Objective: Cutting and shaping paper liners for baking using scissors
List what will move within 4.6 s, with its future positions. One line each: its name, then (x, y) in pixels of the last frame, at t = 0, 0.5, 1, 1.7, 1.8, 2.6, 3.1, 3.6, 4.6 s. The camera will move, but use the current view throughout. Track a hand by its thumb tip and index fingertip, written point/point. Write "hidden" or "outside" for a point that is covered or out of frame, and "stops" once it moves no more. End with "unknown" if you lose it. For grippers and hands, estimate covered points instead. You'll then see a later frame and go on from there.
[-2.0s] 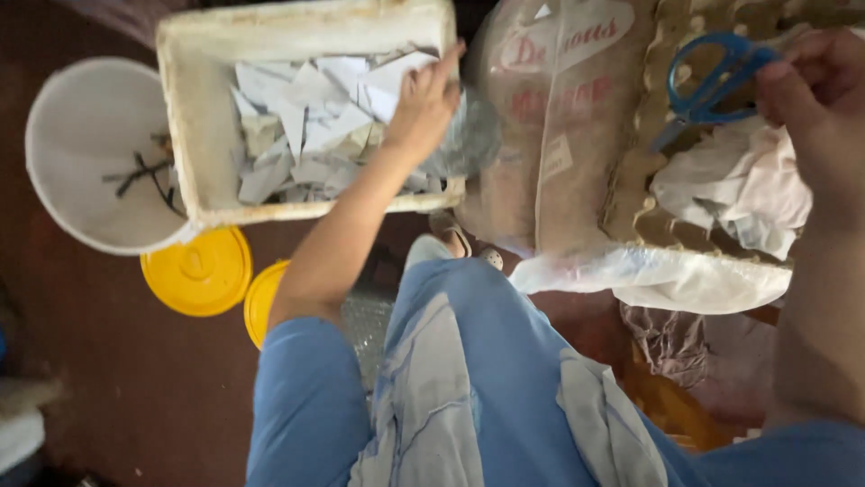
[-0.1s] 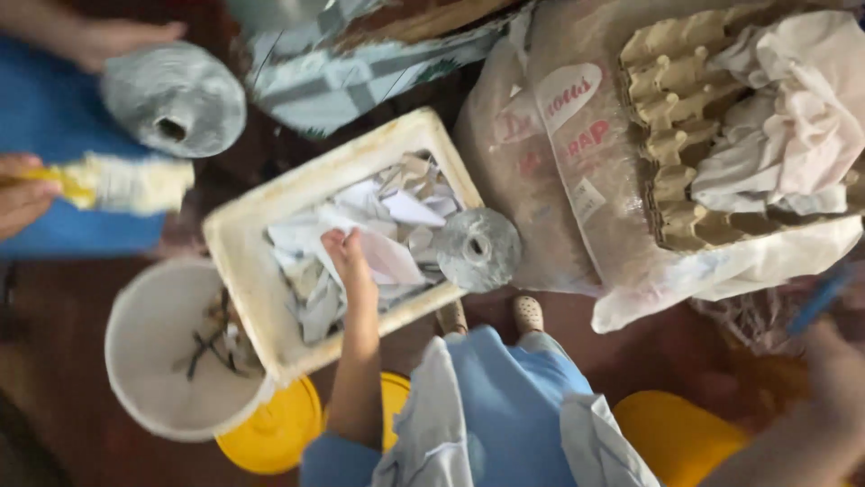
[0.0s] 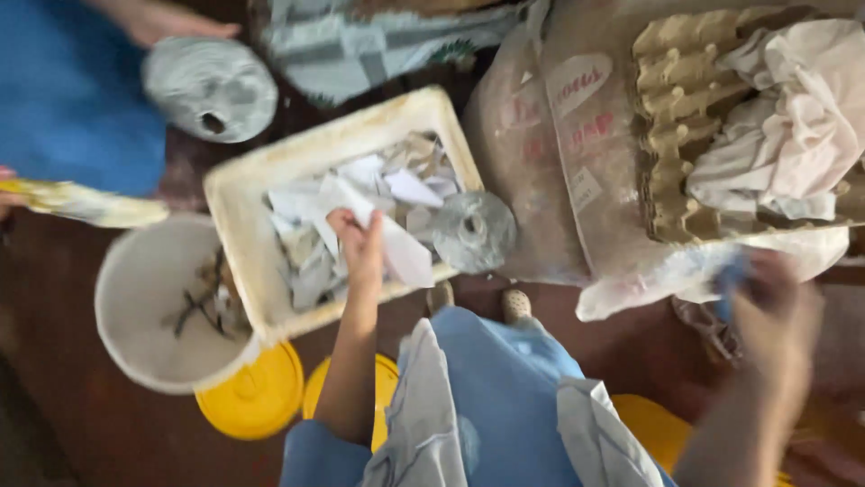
blue-handled scissors: (730, 287) (572, 298) (544, 301) (506, 311) (491, 315) (382, 327) (373, 339) (365, 326) (471, 323)
white paper liner: (385, 237) (538, 371) (496, 367) (447, 345) (440, 343) (360, 363) (353, 369) (341, 377) (439, 358)
left hand: (376, 217)/(355, 217) (565, 332)/(578, 356) (501, 323)/(515, 323) (442, 304)/(459, 309) (437, 307)/(451, 311) (352, 316)/(365, 326) (345, 327)/(357, 336) (331, 325)/(344, 341) unknown
right hand: (727, 280)/(741, 265) (550, 315)/(548, 299) (552, 312)/(552, 297) (507, 331)/(508, 303) (478, 339)/(488, 308) (365, 340)/(386, 333) (356, 364)/(372, 335) (345, 339)/(371, 343) (457, 322)/(470, 326)

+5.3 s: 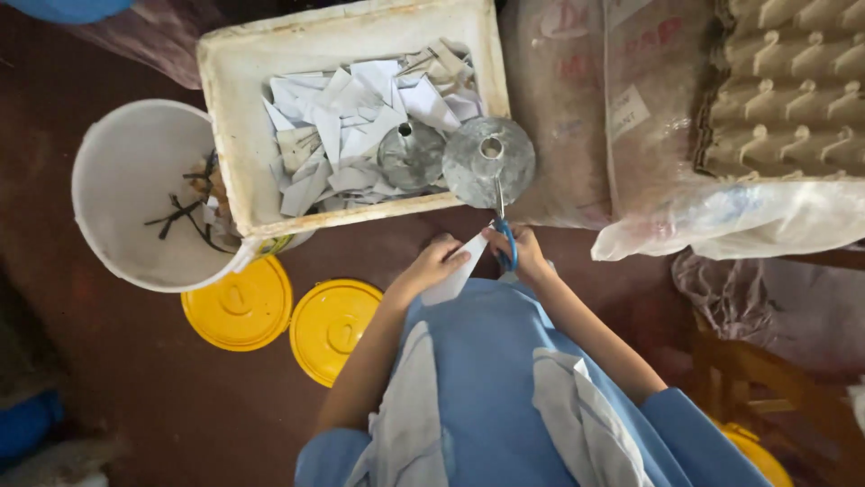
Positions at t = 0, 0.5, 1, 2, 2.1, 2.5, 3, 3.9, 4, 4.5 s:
blue-handled scissors: (503, 227) (497, 256) (497, 247) (496, 228) (496, 226) (513, 268) (510, 254) (503, 249) (502, 249) (423, 226)
white paper liner: (456, 271) (448, 219) (454, 216) (453, 211) (452, 212) (459, 247) (487, 130) (528, 165) (525, 167) (417, 157)
left hand: (469, 251)/(465, 244) (451, 212)/(447, 199) (456, 211)/(451, 202) (452, 206)/(448, 198) (451, 206)/(447, 199) (447, 223)/(465, 208) (463, 188)/(462, 209) (483, 207)/(474, 232) (481, 206)/(473, 228) (396, 192)/(406, 216)
right hand: (485, 227)/(494, 247) (480, 257)/(491, 268) (480, 254)/(493, 263) (478, 238)/(494, 247) (478, 237)/(494, 247) (515, 254)/(515, 292) (535, 269)/(517, 281) (483, 250)/(487, 253) (476, 250)/(486, 260) (404, 216)/(419, 237)

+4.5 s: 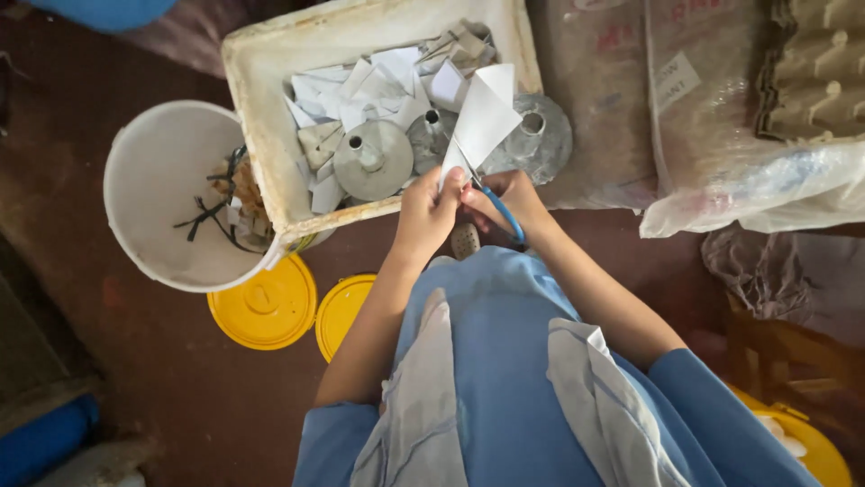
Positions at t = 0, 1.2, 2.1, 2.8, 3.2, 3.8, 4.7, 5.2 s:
blue-handled scissors: (489, 199) (424, 111) (455, 96) outside outside stops
white paper liner: (476, 129) (417, 78) (387, 103) (519, 122) (616, 169) (620, 160) (636, 183) (618, 205)
left hand: (456, 166)/(463, 192) (398, 96)/(402, 128) (382, 99)/(395, 103) (528, 114)/(534, 103) (624, 155)/(609, 150) (608, 180)/(599, 160) (580, 196)/(574, 168) (597, 217)/(590, 208)
right hand: (460, 192)/(474, 214) (389, 93)/(405, 132) (434, 116)/(445, 129) outside (678, 164)/(679, 148) (623, 184)/(637, 157) (680, 168)/(681, 186) (651, 175)/(659, 192)

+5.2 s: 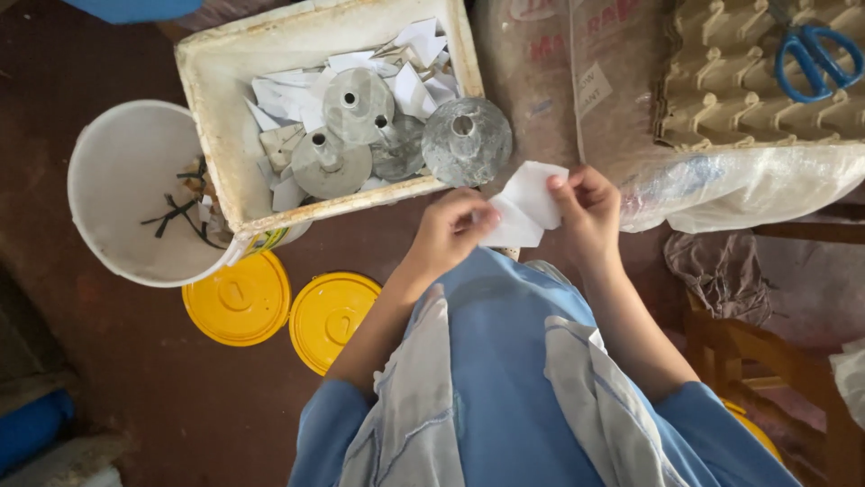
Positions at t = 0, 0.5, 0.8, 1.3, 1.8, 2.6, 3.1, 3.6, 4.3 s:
white paper liner: (522, 206) (524, 190) (464, 204) (465, 214) (497, 215) (489, 162) (478, 158) (472, 179) (472, 176)
left hand: (500, 216)/(496, 208) (481, 206)/(485, 204) (425, 190)/(426, 193) (438, 169)/(430, 148) (492, 223)/(486, 209) (423, 155)/(416, 142) (431, 144)/(430, 116) (439, 165)/(437, 136) (468, 174)/(442, 116)
right hand: (551, 178)/(561, 193) (571, 171)/(571, 184) (569, 186)/(568, 188) (502, 210)/(502, 212) (497, 216)/(502, 220) (536, 141)/(537, 123) (505, 156)/(513, 106) (500, 162)/(499, 121) (470, 169)/(491, 123)

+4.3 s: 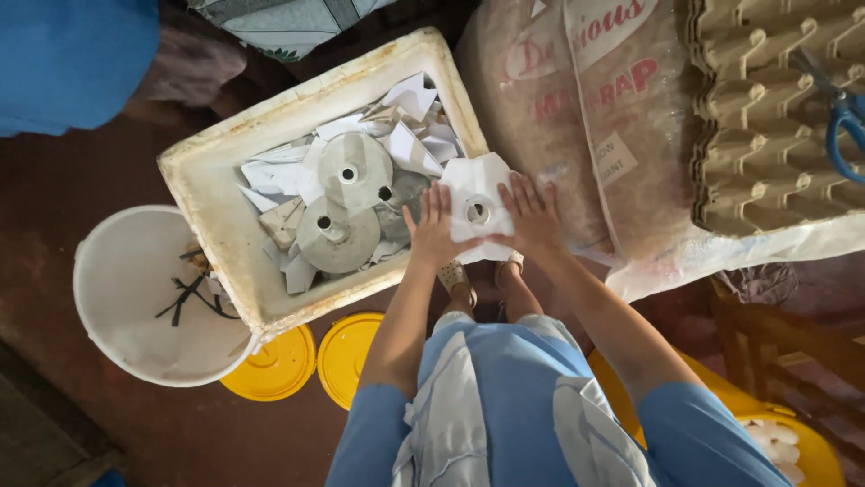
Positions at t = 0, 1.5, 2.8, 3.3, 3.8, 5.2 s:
white paper liner: (478, 208) (382, 309) (360, 352) stops
metal tube pan insert: (478, 212) (380, 315) (355, 354) stops
metal tube pan insert: (401, 207) (401, 207) (401, 207) (401, 207) (430, 195) (477, 230)
left hand: (485, 243)/(448, 186) (359, 383)/(356, 386) (371, 225)/(374, 222) (388, 204)/(387, 210) (419, 213)/(417, 212) (390, 147)/(386, 126)
right hand: (486, 236)/(500, 184) (544, 260)/(533, 256) (595, 264)/(595, 260) (687, 319)/(675, 308) outside unknown

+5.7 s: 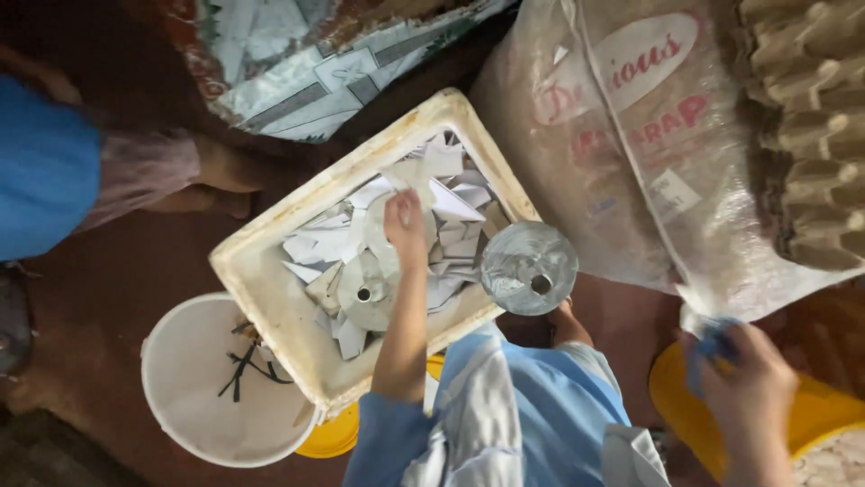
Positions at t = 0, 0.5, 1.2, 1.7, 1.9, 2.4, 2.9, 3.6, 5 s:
blue-handled scissors: (710, 345) (574, 322) (642, 333) (588, 339) (552, 349) (514, 358) (494, 351) (536, 345) (524, 336)
folded beige paper: (408, 180) (527, 324) (625, 394) (525, 349) (512, 341) (470, 342) (455, 337) (501, 364) (491, 293)
left hand: (411, 195)/(410, 196) (535, 350)/(539, 343) (650, 418)/(648, 389) (523, 337)/(532, 329) (517, 331)/(518, 322) (486, 339)/(487, 335) (466, 335)/(471, 334) (506, 349)/(497, 334) (482, 298)/(482, 285)
right hand: (689, 337)/(712, 331) (534, 333)/(554, 297) (616, 365)/(612, 338) (587, 360)/(583, 328) (543, 362)/(551, 334) (505, 365)/(513, 359) (483, 353)/(490, 364) (519, 344)/(519, 342) (517, 331)/(520, 330)

